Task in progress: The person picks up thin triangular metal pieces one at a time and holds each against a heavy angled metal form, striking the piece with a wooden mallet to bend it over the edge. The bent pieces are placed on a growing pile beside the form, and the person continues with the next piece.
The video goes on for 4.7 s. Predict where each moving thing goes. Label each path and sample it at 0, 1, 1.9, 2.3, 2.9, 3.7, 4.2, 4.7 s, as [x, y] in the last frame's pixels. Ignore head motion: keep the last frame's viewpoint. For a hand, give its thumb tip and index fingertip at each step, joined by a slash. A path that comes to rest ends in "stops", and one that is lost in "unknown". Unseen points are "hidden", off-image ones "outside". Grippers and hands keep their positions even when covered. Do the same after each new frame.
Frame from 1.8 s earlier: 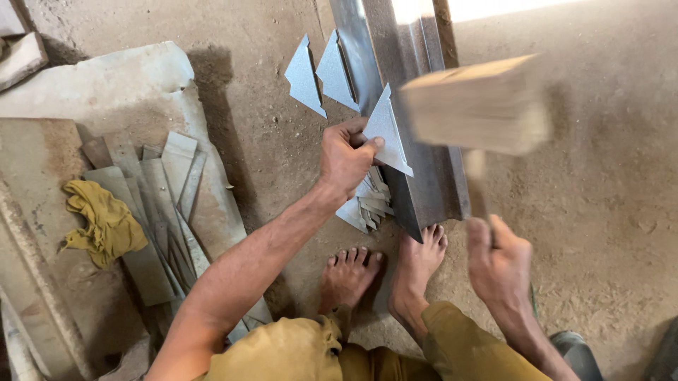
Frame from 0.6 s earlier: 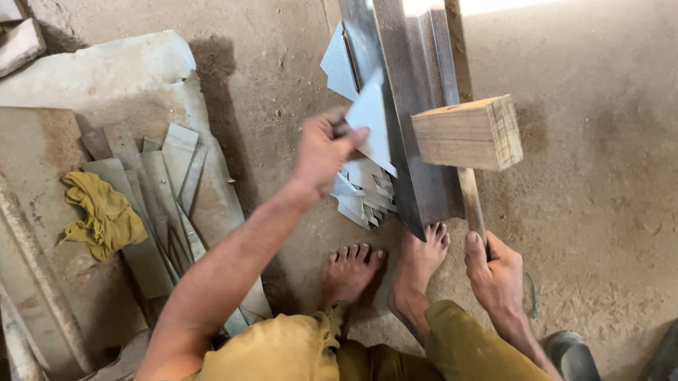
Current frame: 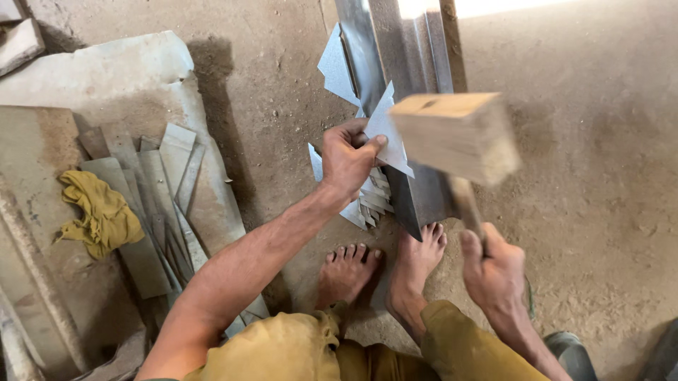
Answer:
wooden mallet: [456, 138] [504, 119] [466, 141] [465, 143] stops
triangular metal piece: [337, 66] [337, 66] [337, 66] [330, 67] [279, 60] [272, 57] [267, 58] [259, 59]
triangular metal piece: hidden hidden hidden [332, 60] [277, 71] stops
left hand: [383, 138]/[386, 126] [385, 140]/[386, 130] [354, 83]/[309, 49] [352, 90]/[308, 67] [263, 63]/[240, 27] [272, 61]/[252, 51] [282, 67]/[239, 37] [267, 63]/[240, 47]
right hand: [465, 236]/[470, 249] [481, 232]/[476, 239] [468, 232]/[470, 255] stops

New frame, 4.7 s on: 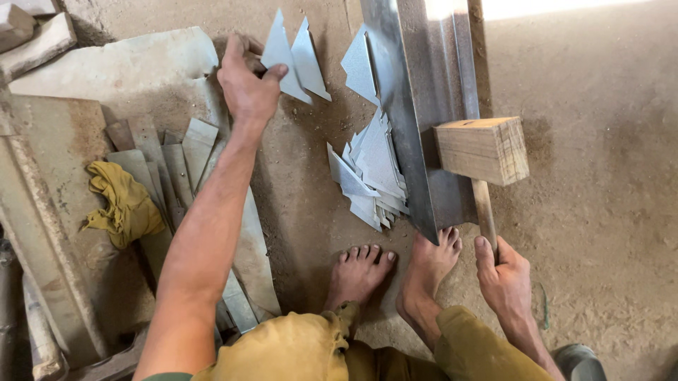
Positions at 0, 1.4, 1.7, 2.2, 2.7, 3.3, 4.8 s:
triangular metal piece: [281, 57] [293, 75] [299, 44] [338, 11] [346, 62] [354, 112] [296, 67]
left hand: [289, 62]/[263, 45] [296, 86]/[288, 67] [267, 80]/[260, 40] [340, 0]/outside outside [332, 86]/[313, 79] [301, 67]/[289, 46]

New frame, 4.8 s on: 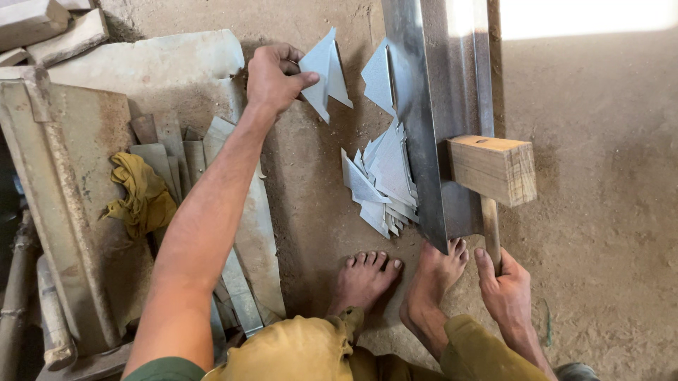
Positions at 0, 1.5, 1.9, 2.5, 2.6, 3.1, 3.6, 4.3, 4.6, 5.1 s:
wooden mallet: [492, 170] [489, 171] [491, 171] [564, 114] stops
triangular metal piece: [317, 74] [347, 59] [350, 59] [437, 232] [436, 230] [443, 236] [445, 237] [321, 107] [342, 111] [342, 111]
triangular metal piece: [338, 74] [338, 74] [338, 74] [338, 74] [338, 74] [338, 74] [338, 74] [338, 74] [338, 57] [316, 19]
left hand: [322, 74]/[311, 54] [370, 77]/[330, 39] [358, 61]/[334, 43] [415, 228]/[427, 205] [416, 229]/[428, 202] [422, 274]/[434, 205] [424, 262]/[440, 209] [304, 106]/[277, 47] [364, 81]/[318, 39] [309, 3]/outside
right hand: [479, 250]/[480, 263] [476, 251]/[478, 257] [480, 254]/[487, 269] [430, 246]/[437, 187] [429, 248]/[434, 192] [421, 264]/[443, 209] [425, 258]/[449, 219] [458, 243]/[466, 228] [472, 241]/[476, 230] [525, 220]/[547, 211]

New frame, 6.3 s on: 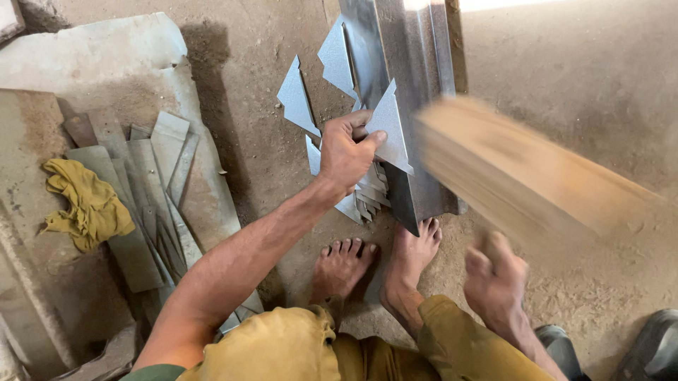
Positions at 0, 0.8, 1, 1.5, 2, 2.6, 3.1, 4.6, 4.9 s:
wooden mallet: [524, 175] [494, 164] [449, 151] [590, 180] [512, 145] [482, 147] [470, 157] [498, 141] [535, 152]
triangular metal piece: [337, 58] [337, 58] [337, 58] [337, 58] [336, 51] [379, 125] [388, 128] hidden hidden
left hand: [383, 134]/[388, 118] [384, 135]/[389, 120] [384, 136]/[388, 122] [385, 135]/[388, 121] [352, 71]/[321, 36] [372, 130]/[375, 114] [382, 136]/[386, 119] [346, 133]/[326, 107] [313, 108]/[273, 79]
right hand: [477, 247]/[476, 255] [472, 240]/[479, 239] [459, 236]/[470, 243] [502, 237]/[487, 233] [487, 233]/[475, 253] [468, 234]/[460, 253] [459, 231]/[460, 227] [479, 224]/[472, 244] [503, 224]/[505, 242]

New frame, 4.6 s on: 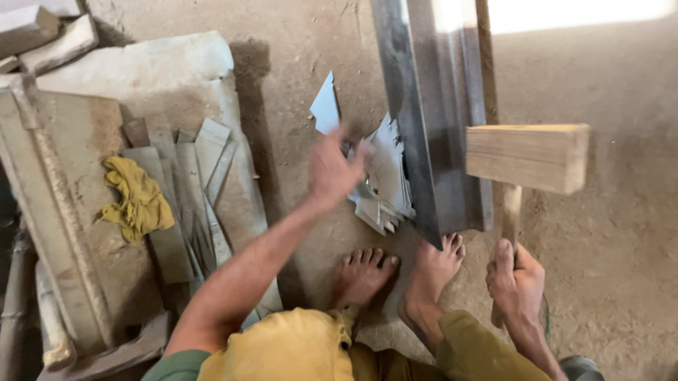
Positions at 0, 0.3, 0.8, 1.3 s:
wooden mallet: [527, 159] [567, 172] [561, 169] [561, 169]
triangular metal piece: [325, 105] [328, 104] [448, 187] hidden
left hand: [373, 144]/[355, 119] [342, 119]/[307, 91] [422, 195]/[428, 169] [341, 169]/[342, 164]
right hand: [504, 242]/[495, 262] [530, 244]/[531, 263] [452, 197]/[446, 186] outside/[673, 155]

